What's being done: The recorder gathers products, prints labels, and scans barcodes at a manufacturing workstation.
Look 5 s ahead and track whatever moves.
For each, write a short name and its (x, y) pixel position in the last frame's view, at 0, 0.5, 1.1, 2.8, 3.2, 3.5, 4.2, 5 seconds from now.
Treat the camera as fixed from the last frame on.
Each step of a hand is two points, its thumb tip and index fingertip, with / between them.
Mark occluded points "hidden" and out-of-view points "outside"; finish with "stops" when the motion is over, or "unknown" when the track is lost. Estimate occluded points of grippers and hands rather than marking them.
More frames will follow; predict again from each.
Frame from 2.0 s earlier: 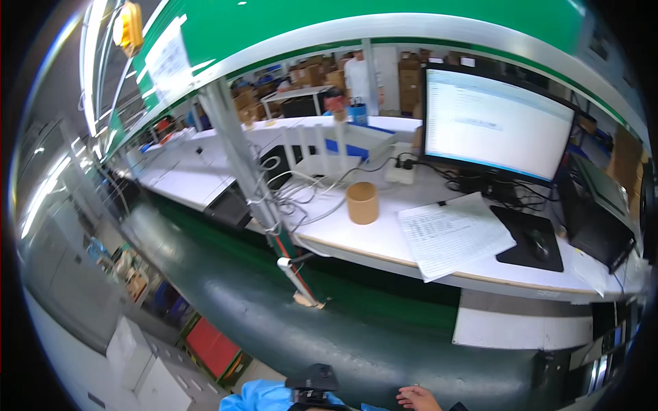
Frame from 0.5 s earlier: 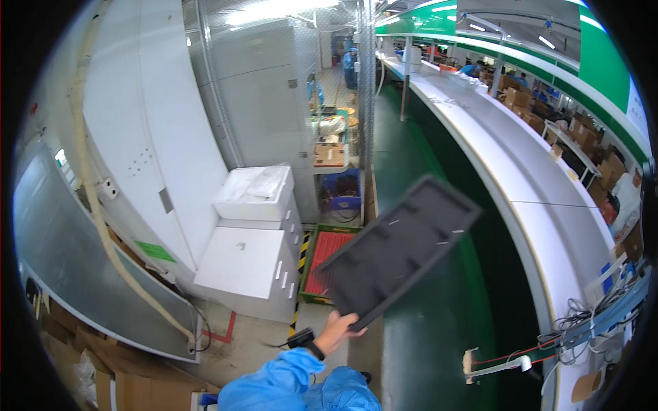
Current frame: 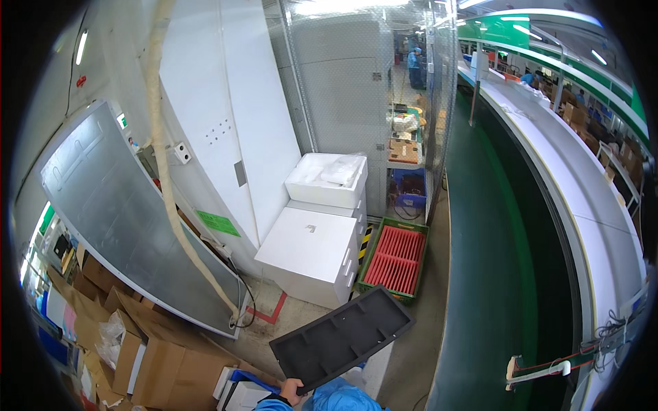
black compartment tray: (342, 339) (276, 244) (283, 228) hidden hidden hidden hidden hidden
left hand: (300, 384)/(301, 379) (285, 299)/(282, 296) (276, 267)/(278, 268) (363, 376)/(364, 373) outside unknown

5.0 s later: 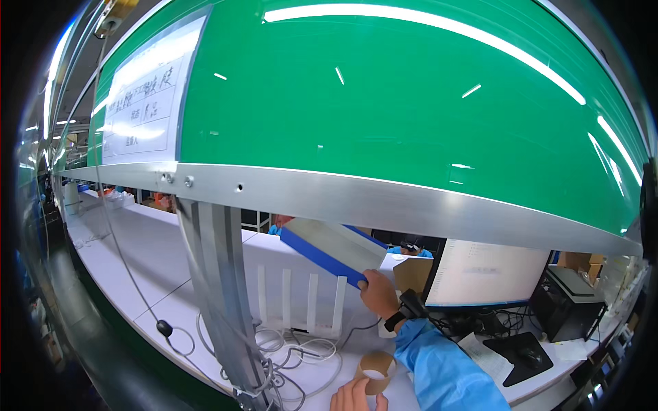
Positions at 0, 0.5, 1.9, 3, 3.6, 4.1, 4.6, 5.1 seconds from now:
blue and white box lid: (333, 248) (357, 250) outside outside outside outside outside outside
left hand: (379, 397)/(366, 380) (376, 393)/(365, 378) outside outside unknown
right hand: (360, 283)/(363, 280) (391, 291)/(394, 284) unknown

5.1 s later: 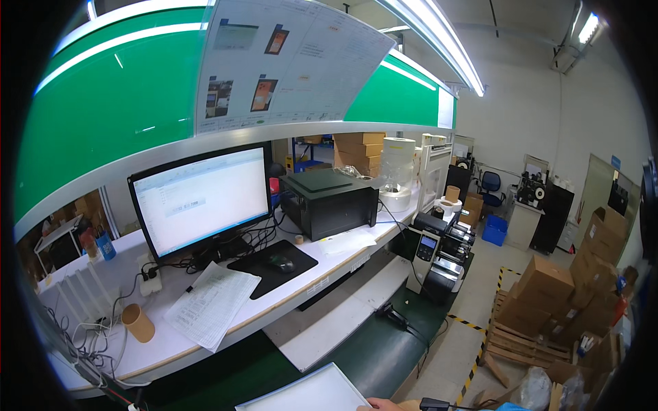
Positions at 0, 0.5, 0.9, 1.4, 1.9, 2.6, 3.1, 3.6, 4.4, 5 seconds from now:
blue and white box lid: (306, 396) (290, 403) (275, 406) outside hidden hidden hidden hidden hidden hidden
right hand: (359, 409)/(357, 406) (350, 384)/(339, 395) (335, 377)/(330, 390) outside outside unknown

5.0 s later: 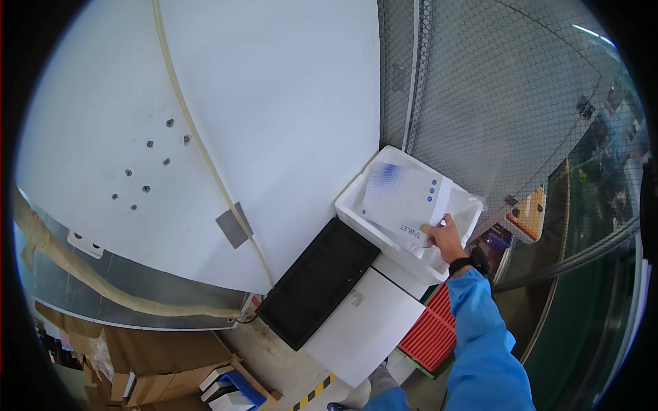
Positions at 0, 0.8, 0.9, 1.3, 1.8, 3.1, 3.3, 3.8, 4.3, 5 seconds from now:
blue and white box lid: (403, 200) (393, 210) (394, 210) hidden hidden hidden hidden hidden hidden hidden
right hand: (425, 228)/(434, 220) (433, 236)/(434, 228) (436, 240)/(439, 232) (348, 347)/(347, 344) outside outside outside unknown

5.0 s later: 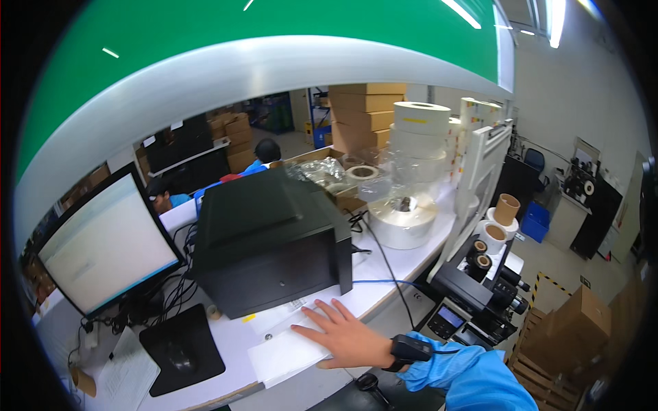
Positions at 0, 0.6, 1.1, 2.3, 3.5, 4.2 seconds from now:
blank white label sheets: (293, 351) (297, 361) (307, 373) outside outside outside
handwritten paper slips: (276, 331) (284, 339) (292, 345) (318, 377) (302, 408) outside
left hand: outside outside outside (299, 383)/(304, 380) (281, 410)/(286, 410) outside/(294, 410)
right hand: (322, 358)/(298, 324) (331, 352)/(305, 334) (345, 355)/(322, 342) (372, 397)/(377, 394) outside outside

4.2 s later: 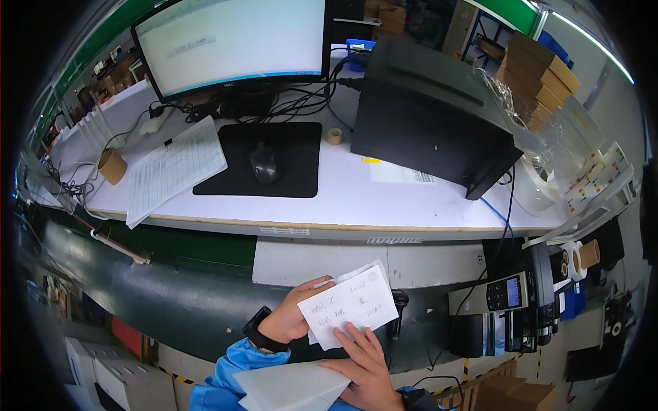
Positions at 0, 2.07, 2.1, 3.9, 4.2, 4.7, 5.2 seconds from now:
blank white label sheets: (291, 386) (437, 301) (439, 301) (397, 297) (375, 347) (391, 335) (441, 322)
handwritten paper slips: (349, 305) (337, 292) (336, 293) (327, 311) (344, 300) (337, 292) (397, 193)
left hand: (326, 286)/(339, 282) (316, 302)/(327, 295) (315, 302)/(326, 299) (305, 308)/(325, 299) (329, 316)/(330, 303) (321, 306)/(320, 290) (371, 200)/(361, 159)
right hand: (333, 378)/(325, 363) (412, 325)/(414, 312) (415, 324)/(417, 311) (379, 319)/(379, 312) (380, 330)/(385, 317) (409, 319)/(419, 311) (459, 306)/(466, 302)

